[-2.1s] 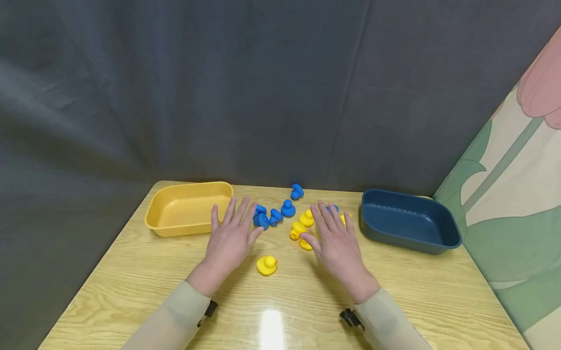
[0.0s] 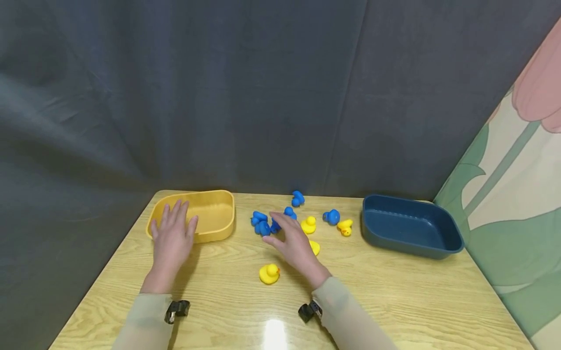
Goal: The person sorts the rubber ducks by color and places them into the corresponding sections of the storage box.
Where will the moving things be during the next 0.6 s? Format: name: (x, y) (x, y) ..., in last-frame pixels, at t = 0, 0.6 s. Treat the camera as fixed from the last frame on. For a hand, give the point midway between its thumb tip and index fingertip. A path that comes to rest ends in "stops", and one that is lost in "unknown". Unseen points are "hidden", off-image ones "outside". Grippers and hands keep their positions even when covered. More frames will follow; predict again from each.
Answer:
left hand: (198, 210) (173, 212)

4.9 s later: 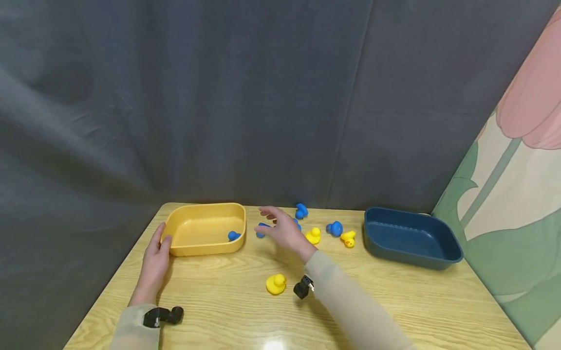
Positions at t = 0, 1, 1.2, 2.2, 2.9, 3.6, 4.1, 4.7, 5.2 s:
blue rubber duck: (262, 230) (262, 230) (262, 230) (262, 231) (261, 223) (246, 220) (240, 220) (235, 219) (235, 219)
right hand: (264, 218) (271, 227) (271, 228) (271, 231) (271, 222) (256, 220) (251, 220) (256, 215) (275, 214)

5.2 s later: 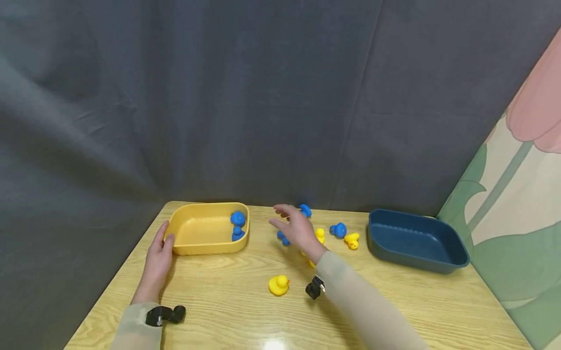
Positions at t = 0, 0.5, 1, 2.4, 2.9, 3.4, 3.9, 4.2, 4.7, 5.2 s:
blue rubber duck: (283, 238) (283, 238) (283, 238) (283, 237) (274, 230) (256, 227) (242, 228) (239, 227) (229, 239) (229, 239)
right hand: (278, 214) (287, 222) (288, 229) (286, 238) (279, 230) (260, 227) (246, 228) (243, 227) (246, 224) (265, 219)

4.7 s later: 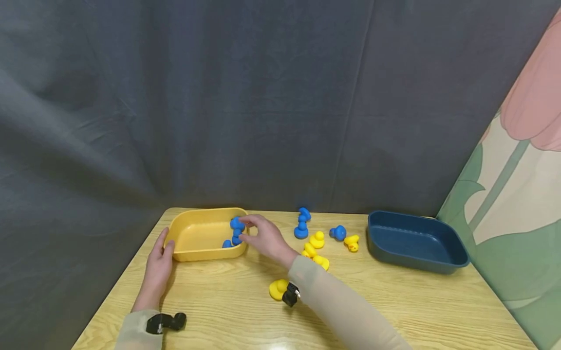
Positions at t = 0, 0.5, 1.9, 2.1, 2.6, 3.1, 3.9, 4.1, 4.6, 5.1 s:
blue rubber duck: (301, 231) (301, 231) (301, 231) (301, 231) (301, 230) (301, 229) (276, 224) (266, 224) (246, 229) (239, 230)
right hand: (245, 228) (264, 223) (308, 225) (307, 226) (306, 227) (306, 228) (281, 222) (271, 223) (251, 227) (243, 228)

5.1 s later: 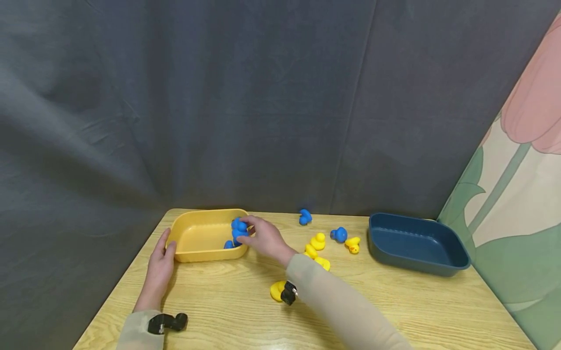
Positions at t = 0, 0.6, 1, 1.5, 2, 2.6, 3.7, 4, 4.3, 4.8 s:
blue rubber duck: (305, 217) (305, 217) (305, 217) (305, 217) (305, 217) (305, 217) (303, 222) (298, 219) (285, 215) (260, 216)
right hand: (244, 229) (248, 226) (269, 218) (298, 209) (307, 213) (309, 217) (306, 221) (302, 219) (288, 216) (264, 216)

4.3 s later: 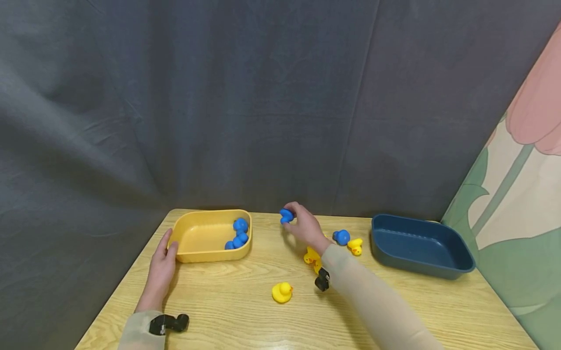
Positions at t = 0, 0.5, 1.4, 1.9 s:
blue rubber duck: (287, 216) (262, 217) (242, 227) (228, 233)
right hand: (290, 217) (266, 217) (248, 222) (252, 221)

